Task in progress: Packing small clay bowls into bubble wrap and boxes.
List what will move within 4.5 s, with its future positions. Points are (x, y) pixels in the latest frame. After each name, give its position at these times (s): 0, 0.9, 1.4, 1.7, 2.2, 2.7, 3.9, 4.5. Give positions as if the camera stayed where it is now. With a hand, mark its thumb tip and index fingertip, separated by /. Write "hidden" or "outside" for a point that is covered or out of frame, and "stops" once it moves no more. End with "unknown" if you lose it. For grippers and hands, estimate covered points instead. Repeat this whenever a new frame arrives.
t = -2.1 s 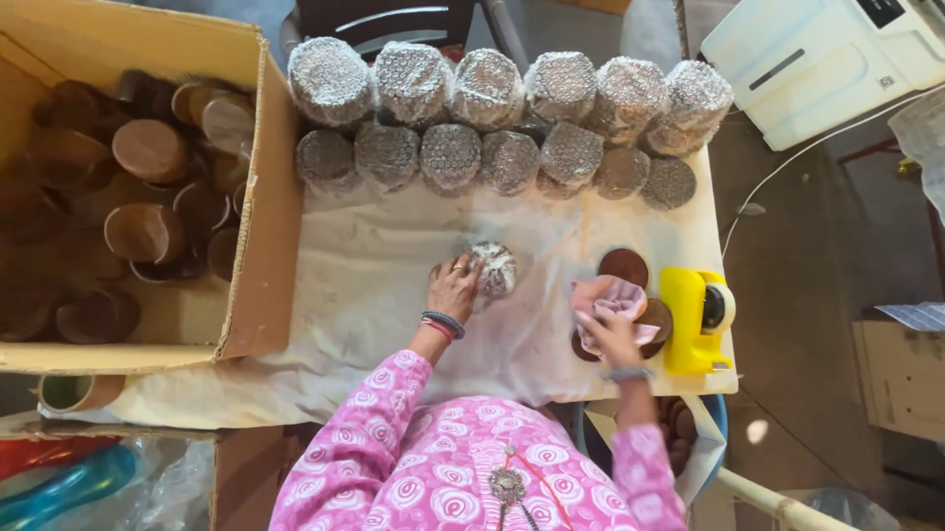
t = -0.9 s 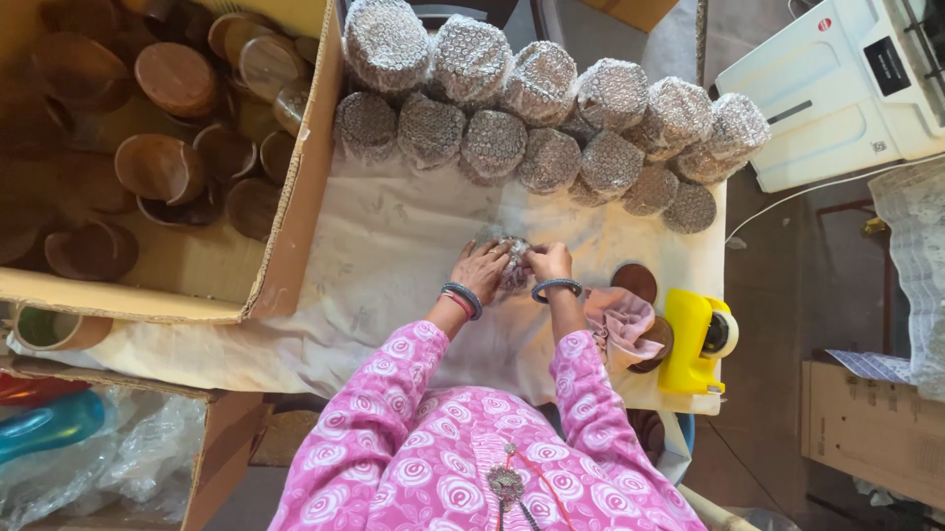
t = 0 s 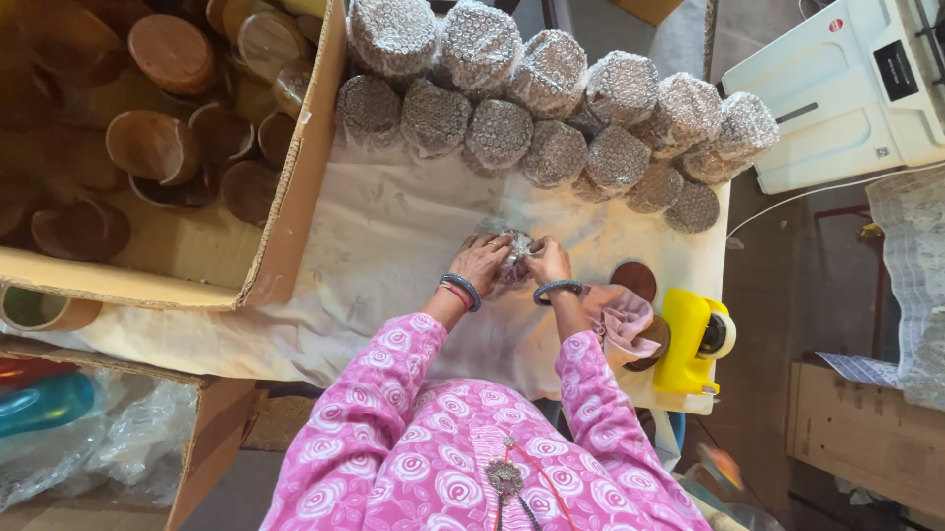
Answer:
left hand: (494, 273)/(510, 248) (500, 275)/(507, 236) (478, 259)/(496, 235) (471, 256)/(495, 240) (483, 257)/(494, 242) (488, 259)/(497, 243) stops
right hand: (523, 256)/(535, 248) (540, 265)/(549, 252) (513, 283)/(527, 261) (546, 316)/(546, 305) (706, 366)/(706, 366) (710, 365)/(707, 365) (618, 324)/(613, 326) (513, 240)/(522, 246)

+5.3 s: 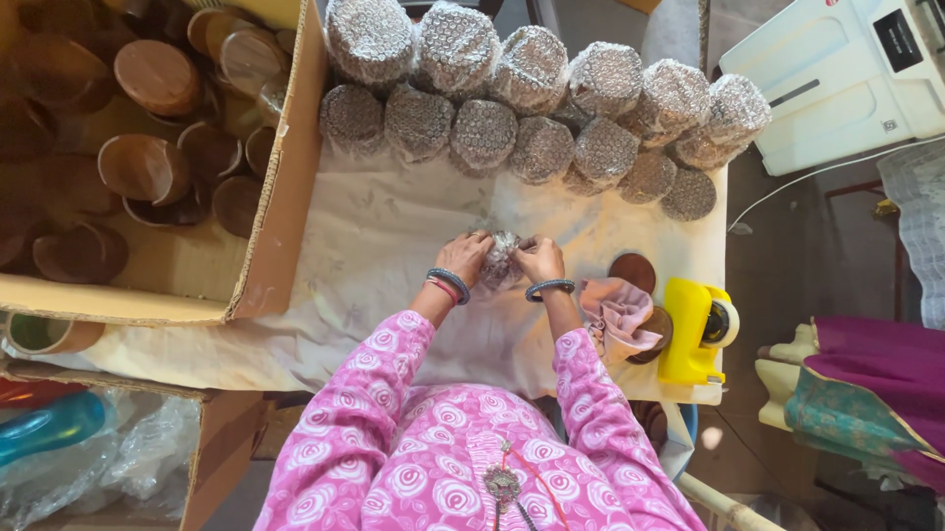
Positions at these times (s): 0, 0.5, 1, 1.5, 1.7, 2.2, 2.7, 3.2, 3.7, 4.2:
bubble-wrapped clay bowl: (502, 258) (503, 259) (508, 260) (483, 262) (488, 275) (517, 287) (593, 275) (673, 176) (663, 164) (671, 159)
left hand: (481, 258)/(491, 245) (480, 255)/(501, 245) (482, 263)/(503, 243) (448, 233)/(477, 235) (447, 239)/(493, 245) (492, 253)/(530, 264) (455, 254)/(468, 273) (460, 264)/(470, 284) stops
right hand: (510, 251)/(522, 246) (508, 254)/(525, 250) (532, 272)/(542, 266) (483, 305)/(485, 277) (505, 304)/(499, 292) (540, 297)/(531, 290) (615, 285)/(608, 287) (691, 183)/(683, 193) (681, 170)/(676, 185) (644, 176)/(705, 142)

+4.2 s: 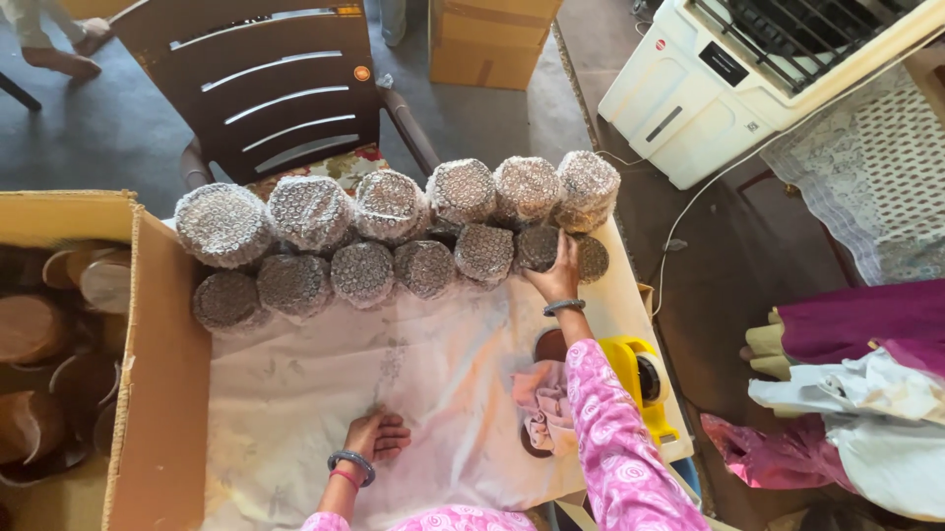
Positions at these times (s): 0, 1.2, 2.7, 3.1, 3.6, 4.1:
pink cloth: (543, 404) (543, 387) (475, 387) (450, 394) stops
brown clay bowl: (27, 428) (27, 428) (27, 428) (24, 391) (45, 381) (37, 425)
reddish-brown clay bowl: (25, 329) (25, 329) (25, 329) (25, 329) (25, 329) (27, 300)
left hand: (381, 405)/(398, 420) (379, 397)/(395, 409) outside (84, 372)/(64, 383) (73, 412)/(93, 399) (95, 316)/(34, 262)
right hand: (523, 269)/(564, 225) (532, 410)/(562, 374) (475, 404)/(468, 381) (423, 413)/(442, 408) (432, 409)/(449, 404) (432, 408)/(449, 404)

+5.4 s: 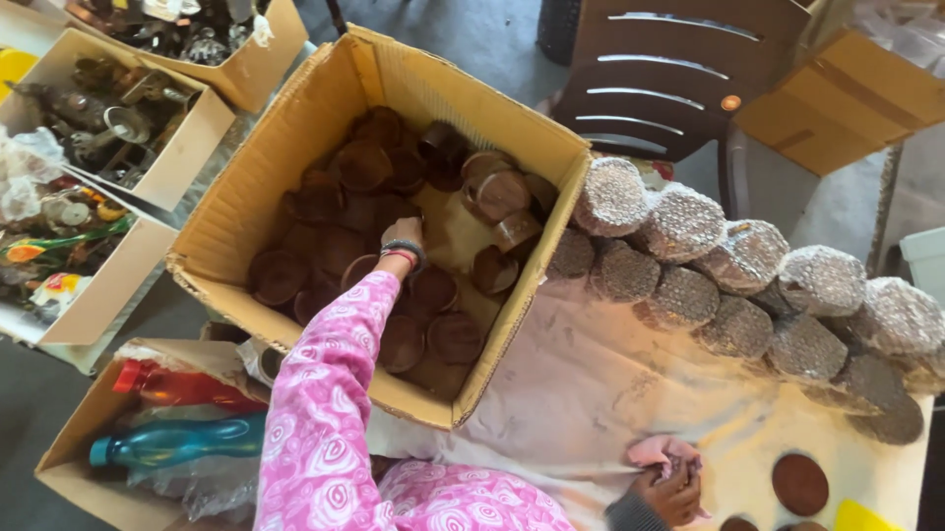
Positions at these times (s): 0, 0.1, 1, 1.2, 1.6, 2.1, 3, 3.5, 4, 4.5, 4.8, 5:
pink cloth: (663, 456) (663, 454) (690, 523) (693, 487) (638, 409) (666, 447) (656, 456) (614, 411) (630, 477) (650, 459) (626, 430) (609, 424)
small dark brown clay bowl: hidden hidden (626, 419) (622, 423) (607, 421) (611, 425) (617, 432) (604, 440) (597, 458) (598, 450) stops
left hand: (419, 233)/(418, 233) (422, 230)/(419, 224) (619, 414)/(627, 411) (619, 417)/(625, 414) (611, 418)/(617, 417) (629, 411)/(634, 413) (606, 466)/(610, 454) (590, 460)/(602, 462) (611, 461)/(620, 448) (615, 463)/(618, 449) (603, 472)/(605, 461) (595, 478)/(597, 462)
right hand: (659, 460)/(677, 450) (660, 460)/(679, 445) (705, 523)/(698, 523) (702, 500)/(705, 476) (642, 412)/(639, 403) (653, 455)/(668, 433) (668, 453)/(676, 443) (608, 397)/(605, 402) (632, 487)/(632, 463) (657, 471)/(655, 452) (638, 422)/(635, 411) (614, 421)/(617, 413)

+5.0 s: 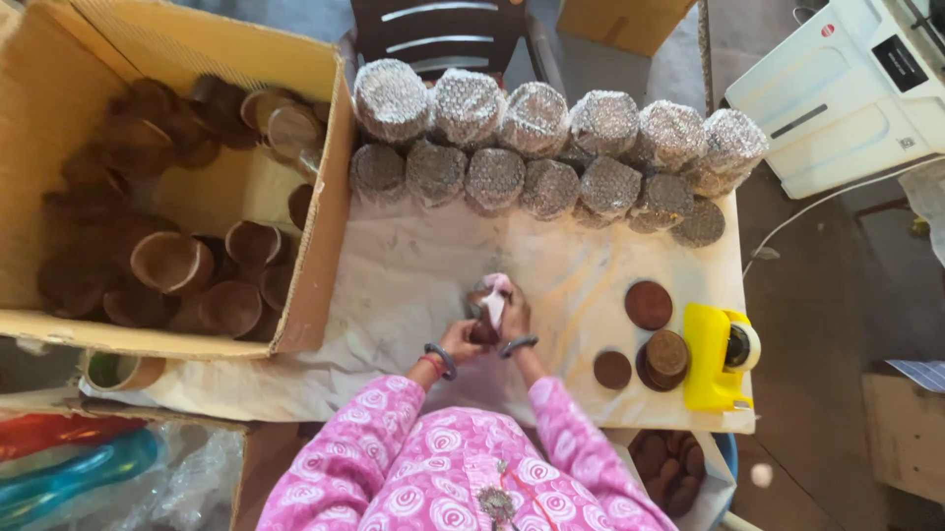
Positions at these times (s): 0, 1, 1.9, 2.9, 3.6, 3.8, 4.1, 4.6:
pink cloth: (495, 298) (496, 301) (512, 319) (491, 313) (508, 292) (493, 311) (489, 318) (534, 297)
small dark brown clay bowl: (483, 323) hidden (484, 303) (485, 298) (500, 290) (497, 298) (499, 289) (513, 300)
left hand: (492, 346)/(491, 333) (481, 330)/(487, 325) (464, 271)/(499, 270) (485, 272)/(512, 280) (498, 275)/(507, 257) (494, 270)/(513, 274) (491, 270)/(515, 270) (511, 288)/(515, 270)
right hand: (497, 293)/(500, 287) (492, 304)/(488, 277) (523, 303)/(518, 305) (493, 312)/(488, 289) (514, 293)/(516, 269) (497, 314)/(493, 294) (505, 316)/(497, 302) (495, 319)/(502, 304)

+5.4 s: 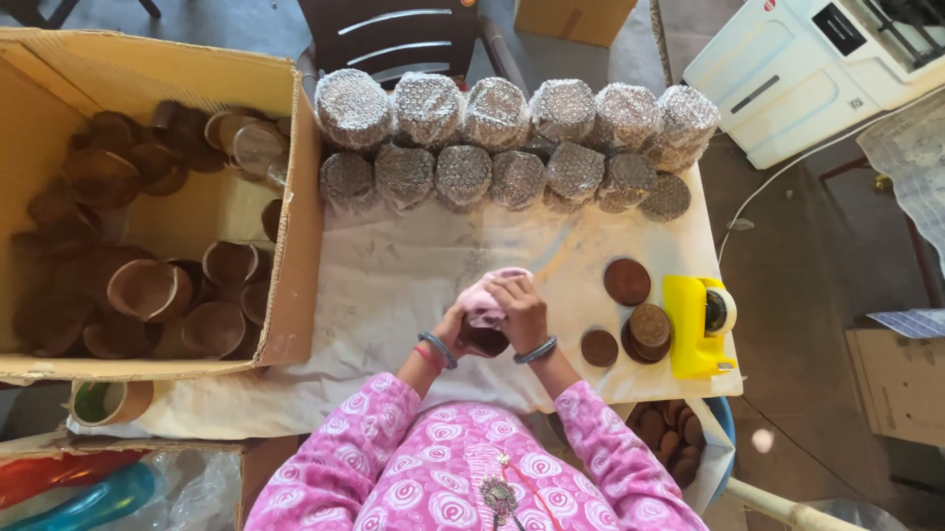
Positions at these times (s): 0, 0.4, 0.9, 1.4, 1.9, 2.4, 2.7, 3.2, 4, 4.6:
pink cloth: (490, 296) (495, 292) (501, 301) (531, 314) (531, 289) (536, 320) (494, 298) (486, 268) (477, 290) (508, 293)
small dark brown clay bowl: (483, 333) (479, 325) (477, 313) (472, 300) (502, 296) (486, 297) (474, 289) (483, 300) (485, 306) (486, 310)
left hand: (471, 289)/(494, 294) (472, 290)/(492, 294) (479, 293)/(480, 272) (444, 279)/(467, 259) (489, 294)/(487, 288) (483, 286)/(489, 280) (481, 288)/(485, 282) (500, 318)/(499, 310) (478, 321)/(488, 312) (493, 339)/(497, 326)
right hand: (486, 311)/(483, 281) (493, 304)/(494, 282) (470, 339)/(467, 314) (539, 309)/(524, 308) (530, 300)/(535, 278) (539, 319)/(547, 301) (486, 304)/(489, 282) (489, 271)/(493, 271) (476, 302)/(481, 274) (504, 293)/(513, 288)

